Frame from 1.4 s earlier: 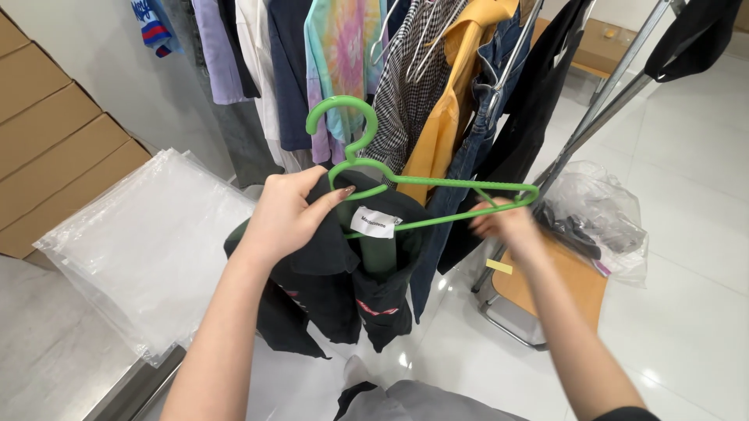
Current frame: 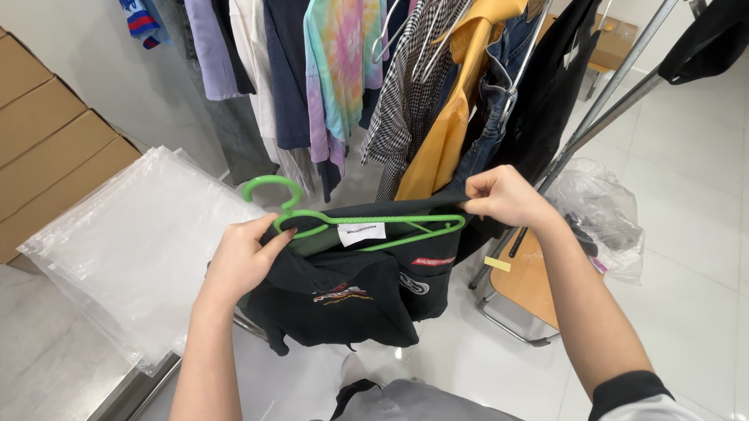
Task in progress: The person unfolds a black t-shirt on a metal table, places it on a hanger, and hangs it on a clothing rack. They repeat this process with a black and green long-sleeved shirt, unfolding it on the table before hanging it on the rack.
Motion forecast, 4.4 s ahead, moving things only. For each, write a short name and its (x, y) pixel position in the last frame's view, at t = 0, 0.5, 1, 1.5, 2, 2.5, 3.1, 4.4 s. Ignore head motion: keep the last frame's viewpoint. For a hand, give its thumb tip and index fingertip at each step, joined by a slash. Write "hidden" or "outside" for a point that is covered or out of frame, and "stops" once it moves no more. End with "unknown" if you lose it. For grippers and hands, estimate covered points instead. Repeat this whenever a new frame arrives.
green plastic hanger: (304, 222) (287, 206) (290, 194) (293, 190) (357, 185) (378, 178) (430, 158) outside
black and green long-sleeved shirt: (345, 292) (334, 274) (341, 268) (350, 262) (370, 250) (385, 253) (427, 262) (324, 75)
left hand: (286, 236)/(286, 241) (270, 216)/(275, 211) (272, 204)/(275, 199) (278, 200)/(279, 196) (342, 202)/(346, 203) (360, 193)/(364, 193) (359, 180)/(348, 161) (268, 115)/(273, 118)
right hand: (471, 208)/(482, 210) (463, 214)/(474, 209) (464, 219)/(472, 212) (471, 204)/(477, 199) (409, 212)/(421, 212) (443, 209)/(445, 208) (491, 242)/(473, 240) outside

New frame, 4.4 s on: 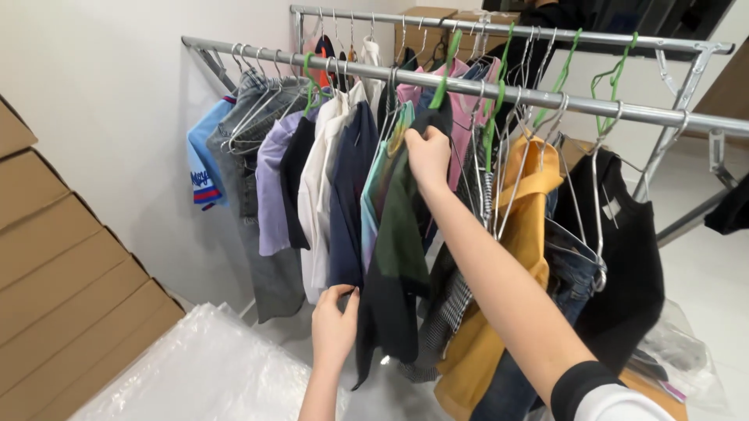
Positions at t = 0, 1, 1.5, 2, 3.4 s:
green plastic hanger: (439, 96) (424, 119) (420, 128) (429, 136) hidden
black and green long-sleeved shirt: (400, 246) (410, 262) (414, 260) (416, 251) (416, 251)
left hand: (354, 292)/(354, 291) (339, 308)/(344, 310) (343, 310)/(344, 310) (313, 340)/(308, 338) outside
right hand: (412, 135)/(425, 150) (419, 158)/(428, 164) (403, 185)/(423, 160) (330, 324)/(322, 292) outside

